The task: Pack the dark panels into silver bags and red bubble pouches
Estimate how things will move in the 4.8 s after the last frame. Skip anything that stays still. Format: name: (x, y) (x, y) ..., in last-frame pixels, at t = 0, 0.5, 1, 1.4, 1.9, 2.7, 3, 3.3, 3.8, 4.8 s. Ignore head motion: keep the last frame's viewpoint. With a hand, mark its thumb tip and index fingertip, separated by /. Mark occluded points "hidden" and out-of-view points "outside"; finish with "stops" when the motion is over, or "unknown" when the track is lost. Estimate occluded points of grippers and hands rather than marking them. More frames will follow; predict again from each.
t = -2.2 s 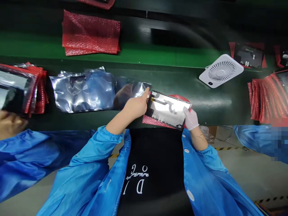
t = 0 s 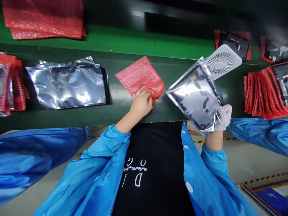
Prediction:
dark panel with silver back: (196, 98) (184, 113) (181, 108) (171, 125) (167, 112) (174, 102) (162, 105) (149, 110) hidden hidden
silver anti-static bag: (196, 97) (184, 113) (181, 108) (172, 124) (168, 112) (176, 104) (163, 108) (149, 112) (149, 131) hidden
red bubble pouch: (140, 78) (137, 79) (143, 76) (141, 74) (141, 73) (139, 74) (130, 68) (149, 71) (149, 103) (146, 89)
left hand: (150, 97)/(152, 99) (145, 92)/(146, 87) (138, 79)/(135, 77) (146, 99)/(147, 100) (140, 105)/(142, 103) (153, 108)/(151, 110) (148, 103)/(146, 106) (137, 99)/(136, 100) (136, 129)/(135, 132) (135, 114)/(138, 117)
right hand: (217, 108)/(219, 113) (200, 115)/(201, 107) (204, 110)/(199, 109) (194, 108)/(190, 112) (192, 104)/(187, 106) (198, 101)/(192, 101) (182, 106)/(180, 106) (162, 103)/(164, 96) (163, 126)/(165, 127) (161, 109)/(165, 107)

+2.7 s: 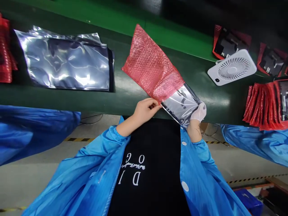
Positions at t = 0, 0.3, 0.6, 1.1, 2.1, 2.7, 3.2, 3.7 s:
dark panel with silver back: (179, 101) (167, 102) (153, 105) hidden hidden hidden hidden hidden
silver anti-static bag: (180, 103) (168, 105) (153, 107) (150, 126) hidden hidden hidden hidden
red bubble pouch: (151, 65) (142, 57) (160, 64) (154, 97) (149, 80) outside outside hidden
left hand: (160, 103)/(156, 106) (154, 98)/(152, 101) (142, 91)/(141, 92) (138, 123)/(135, 126) (141, 107)/(142, 110) outside outside unknown
right hand: (203, 103)/(197, 103) (188, 106)/(185, 106) (167, 100)/(170, 93) (164, 123)/(166, 125) (166, 106)/(170, 105) (172, 94)/(170, 96) (168, 97)/(167, 100) (168, 89)/(167, 94)

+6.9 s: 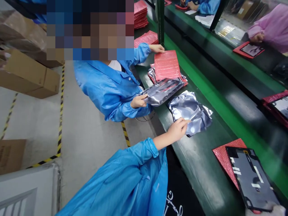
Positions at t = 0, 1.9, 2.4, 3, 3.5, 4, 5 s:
dark panel with silver back: hidden hidden (238, 187) (253, 189) (251, 177) (246, 192) outside
silver anti-static bag: (193, 114) (216, 149) (231, 178) (232, 174) (230, 159) (223, 174) (206, 212)
red bubble pouch: (227, 158) (227, 158) (227, 158) (226, 177) (225, 186) (228, 170) (229, 151)
left hand: (185, 125)/(191, 121) (219, 174)/(235, 172) outside (213, 190)/(217, 186) (213, 172)/(214, 164) (212, 163)/(220, 167) (210, 160)/(211, 160)

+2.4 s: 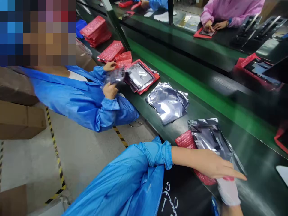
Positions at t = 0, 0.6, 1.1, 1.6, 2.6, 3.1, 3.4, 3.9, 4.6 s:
dark panel with silver back: (214, 147) (217, 141) (213, 130) (209, 144) (201, 180) (208, 167) (211, 167) (197, 159) (192, 155)
silver anti-static bag: (214, 144) (217, 141) (213, 130) (209, 144) (201, 181) (209, 169) (212, 170) (196, 165) (191, 159)
red bubble pouch: (194, 150) (210, 145) (216, 154) (212, 139) (208, 123) (211, 122) (212, 126) (214, 126) (208, 123)
left hand: (223, 173)/(239, 180) (203, 160)/(205, 156) (201, 146)/(201, 139) (195, 137)/(203, 139) (195, 136)/(195, 135) (189, 137)/(188, 136) (195, 147)/(191, 148) (197, 145)/(190, 138) (189, 139)/(186, 134)
right hand: (217, 163)/(211, 161) (244, 160)/(242, 154) (234, 146)/(234, 148) unknown

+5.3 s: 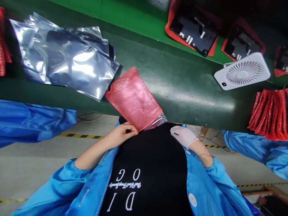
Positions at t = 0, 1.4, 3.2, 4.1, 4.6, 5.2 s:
silver anti-static bag: (157, 122) (163, 115) hidden hidden hidden hidden
red bubble pouch: (134, 100) (164, 82) (160, 69) stops
dark panel with silver back: (194, 30) (194, 30) (171, 58) (163, 102) (164, 100) (167, 107)
silver anti-static bag: hidden hidden (74, 52) (72, 68) (72, 59) (83, 59)
red bubble pouch: (176, 28) (176, 28) (152, 74) (150, 117) (149, 114) (176, 86)
left hand: (139, 132)/(136, 135) (149, 107)/(148, 104) (100, 86)/(103, 85) (90, 77)/(88, 78) (87, 71)/(90, 65) (92, 73)/(96, 60)
right hand: (173, 133)/(173, 138) (172, 107)/(177, 113) (194, 60)/(193, 54) (184, 93)/(183, 89) (186, 94)/(186, 89) (191, 98)/(188, 93)

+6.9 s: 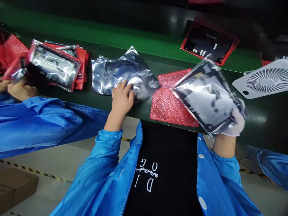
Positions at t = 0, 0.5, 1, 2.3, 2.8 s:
dark panel with silver back: (208, 97) (227, 102) hidden (186, 118) (171, 115)
silver anti-static bag: (208, 97) (227, 101) hidden (186, 120) (172, 118)
red bubble pouch: (172, 108) (176, 106) (166, 85) (162, 80) (163, 79)
silver anti-static bag: (133, 73) (115, 78) stops
left hand: (135, 92)/(135, 86) (166, 114)/(169, 106) (158, 92)/(165, 89) (157, 107)/(155, 111) (158, 101)/(152, 104)
right hand: (230, 109)/(235, 100) (240, 116)/(239, 111) unknown

